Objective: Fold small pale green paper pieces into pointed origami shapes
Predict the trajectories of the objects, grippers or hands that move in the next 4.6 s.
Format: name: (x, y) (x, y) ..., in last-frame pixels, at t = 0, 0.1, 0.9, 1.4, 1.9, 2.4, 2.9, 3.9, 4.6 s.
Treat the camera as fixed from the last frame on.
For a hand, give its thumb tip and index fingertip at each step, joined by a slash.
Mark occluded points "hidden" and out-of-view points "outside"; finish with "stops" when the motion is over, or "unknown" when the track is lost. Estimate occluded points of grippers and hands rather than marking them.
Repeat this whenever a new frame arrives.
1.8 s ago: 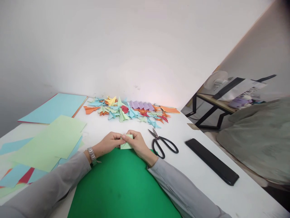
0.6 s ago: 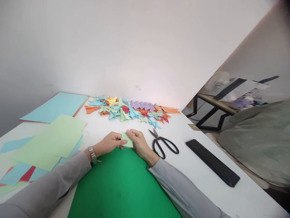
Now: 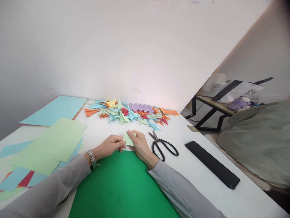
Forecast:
left hand: (128, 143)/(124, 149) (126, 139)/(124, 146) (124, 139)/(122, 138) (127, 144)/(121, 141) (126, 144)/(121, 140) (126, 145)/(121, 141) (127, 146)/(122, 140) (126, 150)/(121, 140) (128, 149)/(125, 139)
right hand: (129, 130)/(129, 137) (132, 128)/(129, 136) (124, 135)/(124, 134) (123, 136)/(125, 136) (123, 137)/(125, 136) (125, 135)/(124, 134) (126, 134)/(126, 129) (120, 143)/(123, 145) (122, 136)/(125, 145)

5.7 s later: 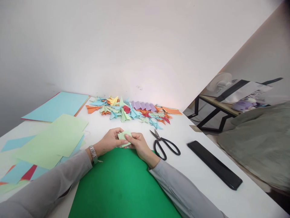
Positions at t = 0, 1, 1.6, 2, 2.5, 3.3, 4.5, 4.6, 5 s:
left hand: (130, 142)/(125, 136) (130, 143)/(126, 141) (131, 143)/(126, 151) (130, 143)/(126, 148) (131, 145)/(123, 153) (127, 134)/(123, 134) (124, 134)/(124, 131) stops
right hand: (125, 135)/(124, 142) (125, 133)/(129, 140) (125, 134)/(127, 141) (126, 133)/(128, 137) (125, 133)/(128, 139) (125, 134)/(127, 140) (126, 135)/(125, 129) stops

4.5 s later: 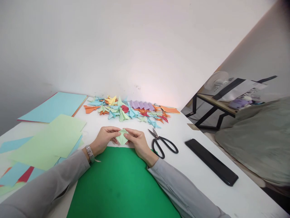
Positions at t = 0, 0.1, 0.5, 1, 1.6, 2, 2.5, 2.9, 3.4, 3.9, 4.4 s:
small pale green folded paper: (122, 136) (122, 136) (122, 138) (121, 138) (122, 139) (122, 140) (123, 140) (123, 142) stops
left hand: (123, 133)/(122, 131) (122, 133)/(122, 131) (122, 134)/(122, 131) (122, 131)/(124, 132) (124, 134)/(123, 134) (126, 137)/(123, 135) (126, 135)/(122, 139) (126, 135)/(124, 138) (127, 137)/(123, 142) (126, 138)/(123, 143) (126, 141)/(124, 144)
right hand: (124, 134)/(123, 129) (124, 134)/(122, 129) (124, 135)/(123, 131) (124, 135)/(123, 132) (124, 133)/(125, 134) (124, 132)/(125, 136) (124, 132)/(125, 136) (123, 132)/(125, 138) (125, 130)/(126, 139) (121, 134)/(127, 142) (123, 132)/(126, 142)

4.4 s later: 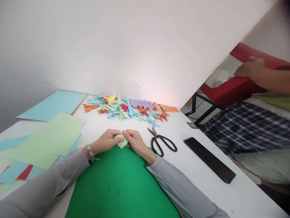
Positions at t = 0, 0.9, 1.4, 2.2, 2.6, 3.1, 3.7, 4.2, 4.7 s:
small pale green folded paper: (121, 142) (122, 142) (122, 136) (119, 135) (121, 133) stops
left hand: (126, 139)/(123, 142) (125, 134)/(121, 143) (123, 132)/(121, 137) (120, 127)/(119, 127) (124, 135)/(122, 127) (125, 136)/(124, 125) (122, 136)/(122, 124) (121, 137)/(122, 125) (123, 139)/(123, 129)
right hand: (122, 131)/(125, 140) (123, 131)/(126, 140) (121, 133)/(124, 137) (122, 131)/(122, 135) (124, 129)/(123, 135) (125, 129)/(124, 135) (126, 129)/(124, 128) (127, 130)/(123, 128) (125, 132)/(124, 131)

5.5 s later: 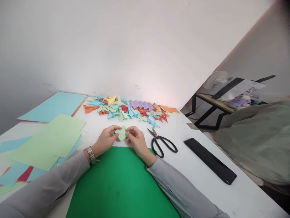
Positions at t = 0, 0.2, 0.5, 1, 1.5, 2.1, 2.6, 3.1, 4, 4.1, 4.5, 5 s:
small pale green folded paper: (121, 133) (121, 132) (120, 133) (120, 129) (122, 134) (121, 136) (121, 136) (121, 137) (120, 139) (120, 139) (121, 137) (124, 135)
right hand: (126, 134)/(126, 131) (125, 133)/(126, 129) (122, 134)/(123, 130) (124, 134)/(126, 123) (124, 133)/(126, 126) (122, 133)/(121, 132) (122, 133)/(123, 132) (124, 134)/(124, 130) (122, 134)/(123, 133) (122, 134)/(124, 133) (124, 133)/(124, 131) (126, 132)/(125, 129)

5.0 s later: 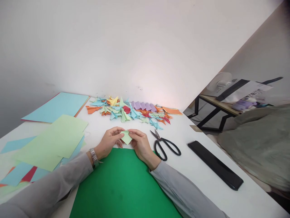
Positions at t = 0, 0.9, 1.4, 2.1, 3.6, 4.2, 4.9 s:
small pale green folded paper: (126, 137) (122, 140) (121, 140) (123, 137) (123, 141) (121, 141) (122, 139)
left hand: (126, 134)/(126, 132) (126, 136)/(125, 134) (125, 135)/(124, 134) (125, 132)/(124, 133) (126, 133)/(122, 139) (125, 133)/(120, 138) (124, 129)/(123, 133)
right hand: (129, 134)/(128, 131) (124, 136)/(124, 132) (124, 137)/(124, 136) (127, 134)/(126, 132) (125, 134)/(128, 138) (123, 137)/(124, 140) (125, 134)/(126, 141)

